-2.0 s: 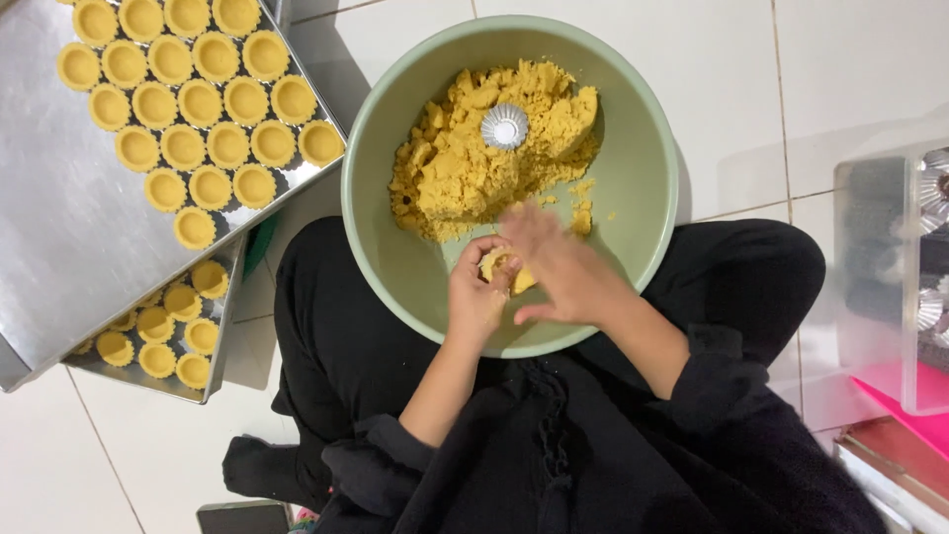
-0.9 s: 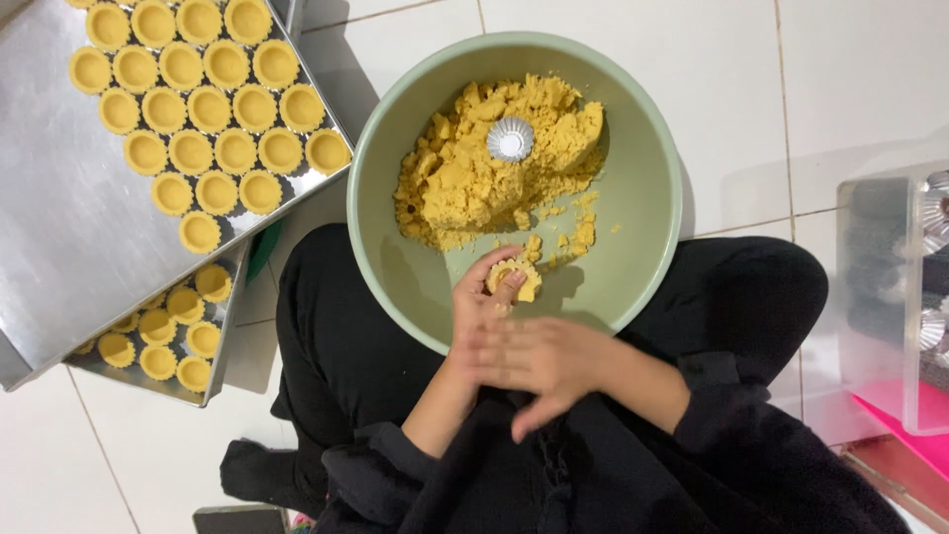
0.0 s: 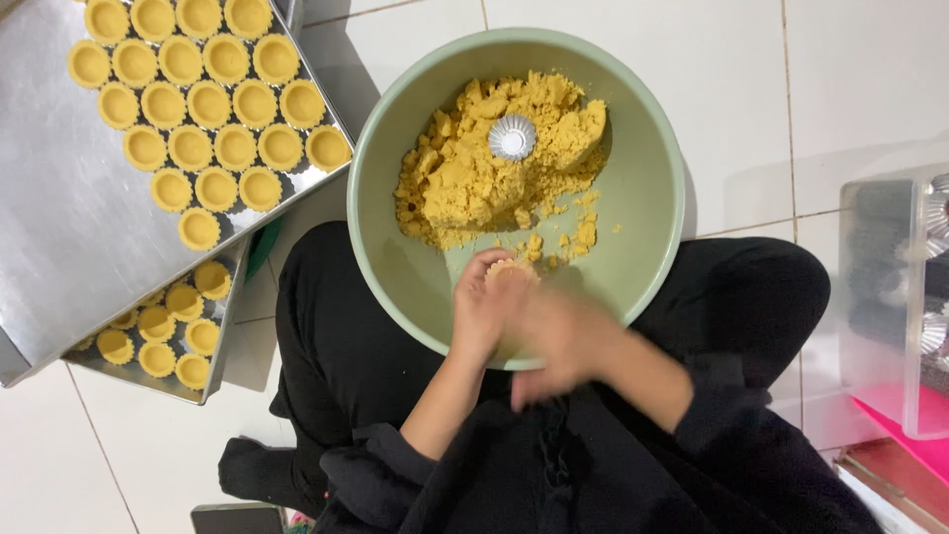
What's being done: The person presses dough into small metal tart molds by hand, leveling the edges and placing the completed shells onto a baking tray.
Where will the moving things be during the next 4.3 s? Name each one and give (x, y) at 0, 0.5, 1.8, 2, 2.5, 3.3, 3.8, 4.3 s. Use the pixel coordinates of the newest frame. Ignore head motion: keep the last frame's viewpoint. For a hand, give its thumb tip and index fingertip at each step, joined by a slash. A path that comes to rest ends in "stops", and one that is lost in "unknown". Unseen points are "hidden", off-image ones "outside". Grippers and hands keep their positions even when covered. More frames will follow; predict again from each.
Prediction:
dough-lined fluted tart mold: (512, 276) (513, 285) (490, 272) (493, 275) (487, 272) (518, 280) (360, 292) (314, 372)
green plastic basin of dough: (516, 197) (516, 197) (516, 197) (516, 197) (516, 197) (516, 197) (512, 216) (510, 232)
left hand: (524, 279)/(513, 254) (520, 273)/(511, 247) (498, 258)/(489, 247) (504, 261)/(495, 249) (491, 257)/(487, 248) (515, 282)/(508, 255) (370, 293)/(350, 265) (320, 372)/(299, 342)
right hand: (518, 403)/(494, 329) (508, 450)/(459, 374) (518, 326)/(518, 238) (512, 347)/(518, 278) (511, 335)/(518, 239) (517, 271)/(516, 259) (511, 390)/(507, 386) (493, 415)/(499, 412)

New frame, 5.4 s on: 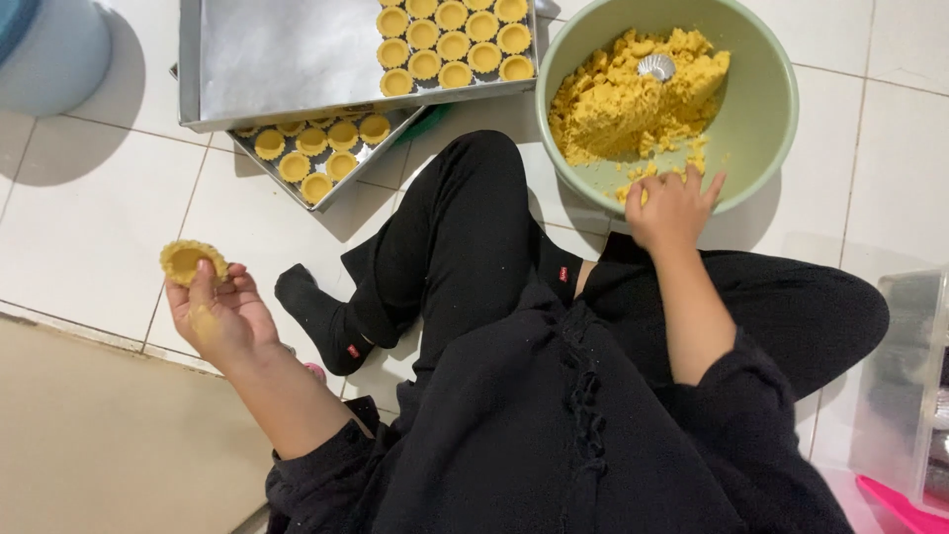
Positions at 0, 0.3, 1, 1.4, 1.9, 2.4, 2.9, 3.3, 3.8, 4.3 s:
dough-lined fluted tart mold: (193, 264) (129, 305) (516, 140) (786, 25) (738, 174) (723, 138) (672, 167) (656, 159) (657, 87) (647, 53)
left hand: (207, 261)/(188, 262) (148, 305)/(125, 296) outside/(234, 10) (189, 24)/(203, 58) (271, 193)/(262, 196) (221, 178)/(215, 173) (626, 43)/(631, 39) (607, 114)/(600, 120) (645, 64)/(662, 100) (658, 56)/(652, 44)
right hand: (638, 184)/(639, 193) (655, 190)/(669, 170) outside (869, 11)/outside (752, 152)/(741, 151) (750, 120)/(740, 114) (685, 144)/(676, 147) (672, 141)/(658, 150) (701, 49)/(677, 76) (670, 66)/(668, 53)

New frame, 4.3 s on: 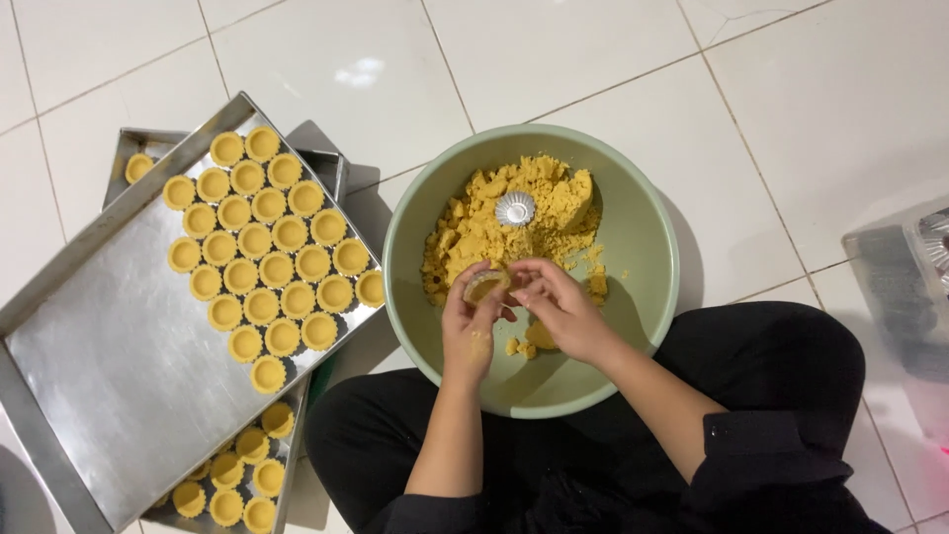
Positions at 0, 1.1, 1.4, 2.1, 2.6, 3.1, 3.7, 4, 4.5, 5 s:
dough-lined fluted tart mold: (488, 286) (518, 317) (519, 325) (515, 326) (516, 331) (514, 329) (509, 338) (499, 328) (524, 339) (516, 333)
left hand: (500, 291)/(486, 265) (509, 324)/(497, 281) (507, 330)/(509, 284) (501, 334)/(498, 288) (504, 339)/(503, 288) (504, 338)/(496, 290) (503, 339)/(507, 302) (496, 321)/(499, 301) (510, 305)/(538, 274) (496, 310)/(510, 270)
right hand: (519, 295)/(508, 267) (512, 311)/(510, 299) (510, 319)/(506, 303) (504, 318)/(504, 304) (507, 326)/(503, 311) (508, 325)/(506, 312) (500, 332)/(501, 317) (508, 372)/(489, 290) (512, 407)/(476, 328) (492, 330)/(486, 270)

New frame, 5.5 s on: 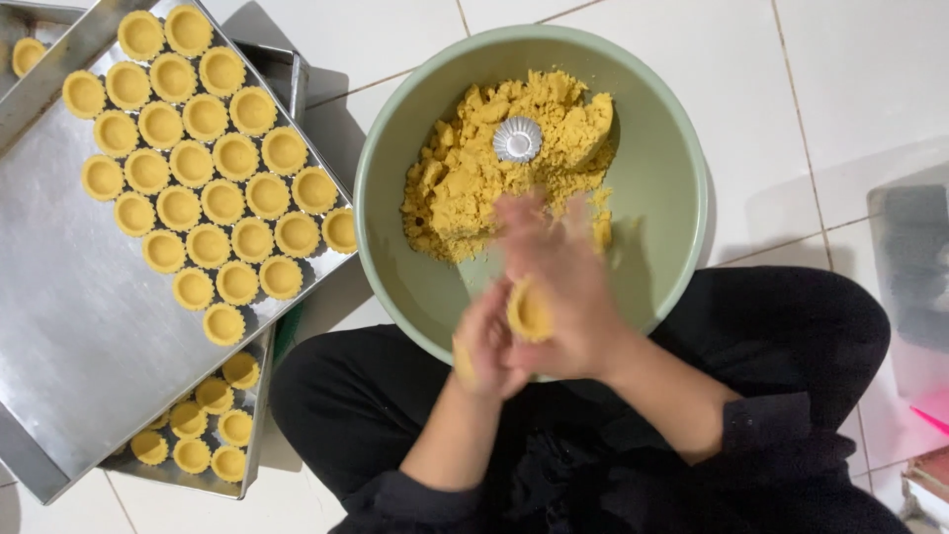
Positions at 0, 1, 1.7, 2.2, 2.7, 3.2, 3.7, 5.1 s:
dough-lined fluted tart mold: (529, 310) (529, 310) (525, 314) (515, 307) (516, 315) (507, 307) (510, 303) (10, 161)
left hand: (484, 275)/(514, 246) (480, 269)/(530, 228) (465, 283)/(533, 235) (436, 266)/(527, 269) (449, 265)/(531, 288) (429, 268)/(528, 273) (434, 267)/(529, 269) outside
right hand: (508, 374)/(479, 238) (556, 320)/(487, 247) (489, 352)/(476, 242) (522, 278)/(503, 267) (505, 297)/(492, 283) (488, 305)/(554, 218) (503, 313)/(546, 199) (517, 262)/(515, 236)

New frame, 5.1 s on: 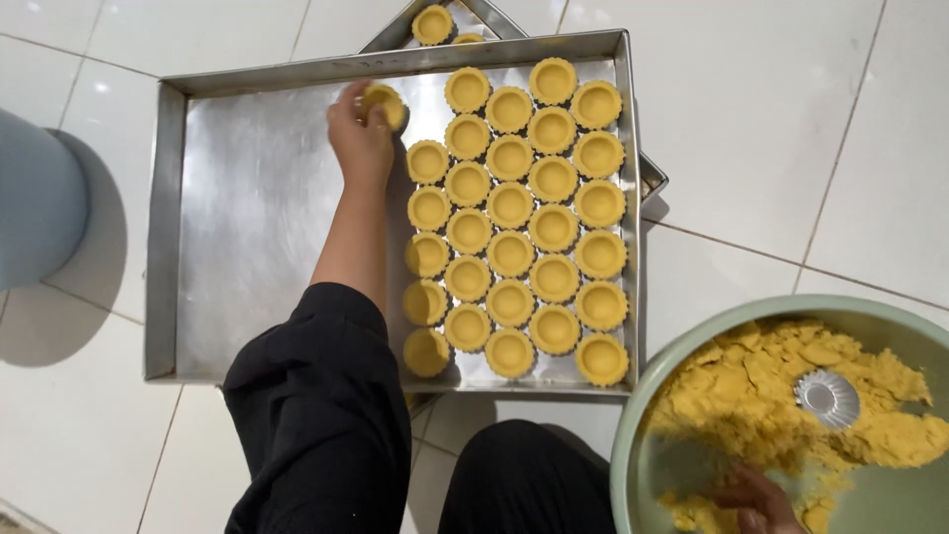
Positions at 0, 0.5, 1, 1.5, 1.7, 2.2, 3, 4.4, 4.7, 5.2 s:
dough-lined fluted tart mold: (381, 107) (430, 118) stops
green plastic basin of dough: (801, 445) (801, 445) (801, 445) (787, 471) (791, 475) (803, 485) (837, 513) stops
left hand: (372, 112)/(371, 84) (366, 155)/(370, 135) (697, 522)/(701, 527) (738, 426)/(736, 396) (740, 427)/(737, 396) (740, 418)/(743, 388) (803, 473)/(797, 531) outside outside outside
right hand: (746, 508)/(739, 463) (752, 507)/(742, 470) outside outside outside outside/(671, 533) outside outside outside outside

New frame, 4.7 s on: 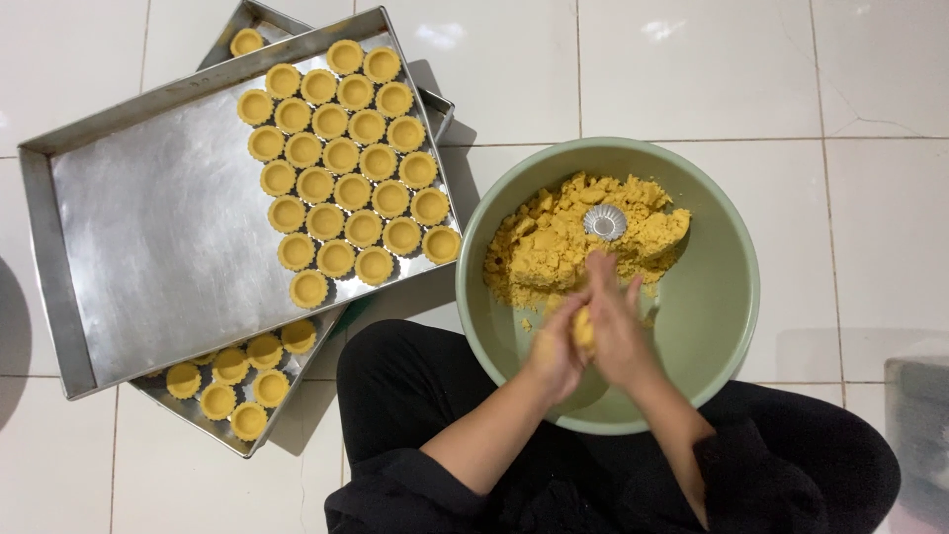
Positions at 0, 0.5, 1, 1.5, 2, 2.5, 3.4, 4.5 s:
silver fluted tart mold: (603, 223) (603, 223) (611, 223) (584, 302) (591, 307) (590, 320) (595, 322) (599, 333)
yellow dough ball: (584, 329) (577, 340) (626, 322) (669, 307) (600, 307) (600, 310) (614, 307) (613, 321)
left hand: (584, 289)/(611, 286) (536, 277)/(609, 278) (532, 270)/(546, 265) (584, 312)/(596, 275) (611, 319)/(605, 279) (594, 318)/(593, 295) (605, 314)/(602, 295) (607, 325)/(609, 307)
right hand: (596, 296)/(591, 250) (575, 352)/(584, 285) (636, 254)/(632, 242) (648, 321)/(682, 276) (632, 320)/(621, 278) (614, 313)/(612, 292) (622, 308)/(623, 290) (623, 315)/(624, 303)

